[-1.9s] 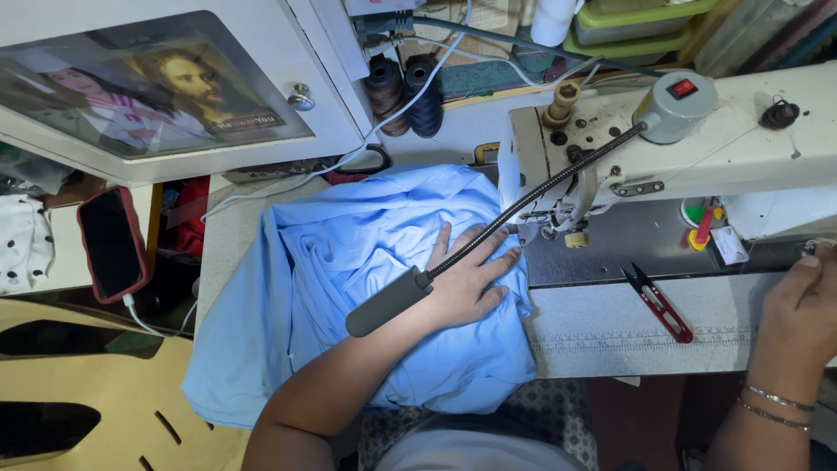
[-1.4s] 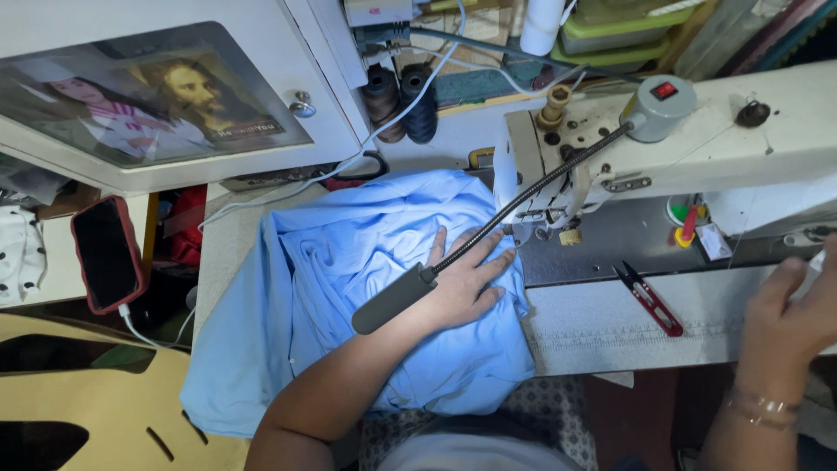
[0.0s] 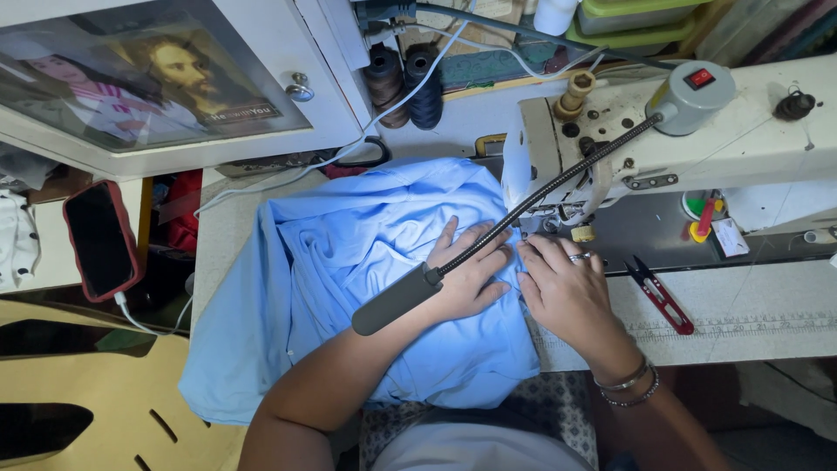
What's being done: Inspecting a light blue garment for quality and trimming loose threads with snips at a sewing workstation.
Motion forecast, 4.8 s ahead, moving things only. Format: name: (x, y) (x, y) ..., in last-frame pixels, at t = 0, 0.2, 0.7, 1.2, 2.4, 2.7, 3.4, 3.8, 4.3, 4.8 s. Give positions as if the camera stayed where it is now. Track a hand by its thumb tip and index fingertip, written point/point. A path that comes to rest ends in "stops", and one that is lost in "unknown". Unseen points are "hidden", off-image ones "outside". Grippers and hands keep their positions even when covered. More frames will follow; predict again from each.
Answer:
right hand: (521, 275)/(520, 252) (522, 275)/(520, 252) (521, 273)/(519, 250) (523, 268)/(519, 245) (521, 252)/(522, 247) (526, 251)/(530, 246) (529, 248)/(529, 254) (565, 240)/(560, 250) (659, 181)/(661, 187) (552, 277)/(538, 261)

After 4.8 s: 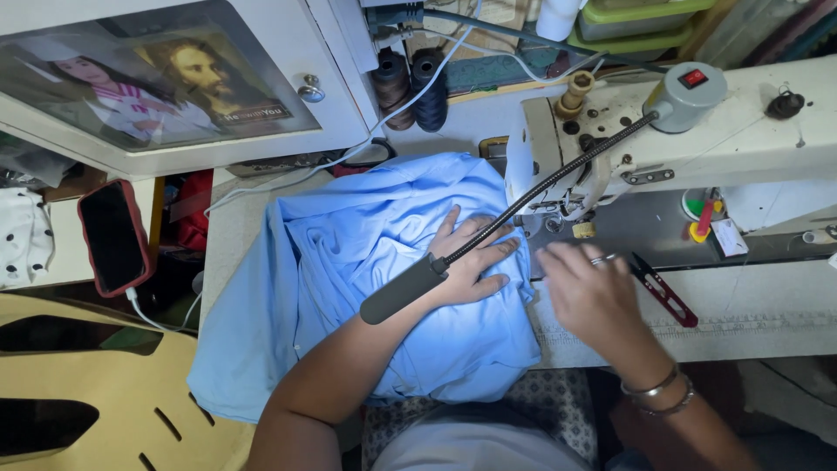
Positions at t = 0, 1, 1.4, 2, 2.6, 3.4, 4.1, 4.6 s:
red thread snips: (664, 292) (664, 292) (664, 292) (664, 292) (660, 281) (544, 233) (536, 228) (537, 228)
right hand: (554, 273)/(540, 258) (541, 281)/(533, 284) (543, 277)/(529, 273) (552, 283)/(537, 275) (651, 292)/(663, 265) (546, 243)/(551, 236) stops

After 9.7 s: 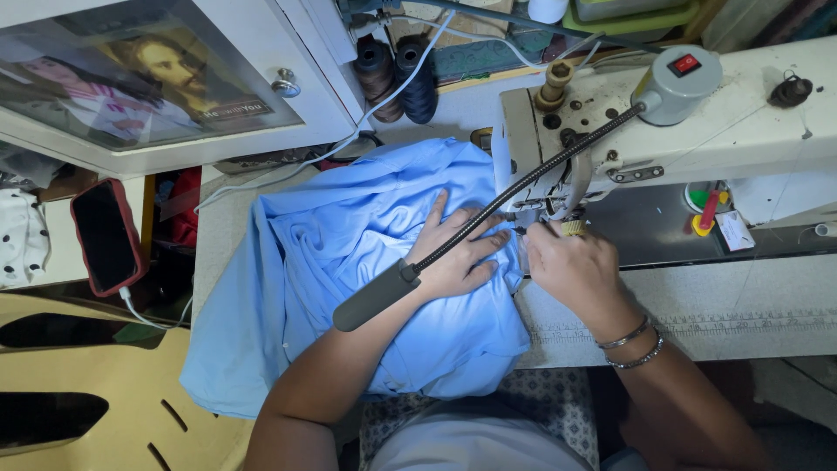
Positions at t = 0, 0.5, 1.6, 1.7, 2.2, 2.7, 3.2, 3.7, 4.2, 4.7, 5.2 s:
red thread snips: (522, 230) (521, 230) (623, 254) stops
left hand: (495, 263)/(506, 238) (493, 261)/(504, 236) (481, 251)/(493, 234) (477, 249)/(492, 233) (482, 255)/(490, 240) (496, 262)/(503, 234) (495, 261)/(501, 234) (493, 255)/(500, 229) (491, 249)/(498, 224) (490, 246)/(499, 240) (484, 249)/(506, 235)
right hand: (538, 247)/(541, 248) (535, 244)/(537, 244) (563, 262)/(558, 244) (533, 281)/(518, 264) (530, 273)/(523, 275) (528, 273)/(521, 276) (531, 270)/(520, 273) (529, 268)/(519, 268) (526, 261)/(519, 259) (527, 259)/(518, 256) (669, 301)/(667, 285)

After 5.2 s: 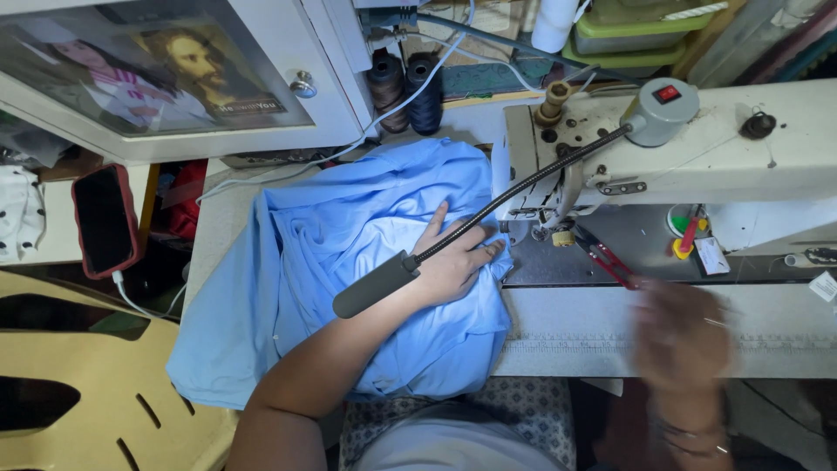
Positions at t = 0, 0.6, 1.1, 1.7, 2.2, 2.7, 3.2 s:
right hand: (651, 313)/(649, 297) (792, 280)/(794, 316) (793, 280)/(801, 315) (798, 282)/(793, 327) (803, 280)/(780, 336) stops

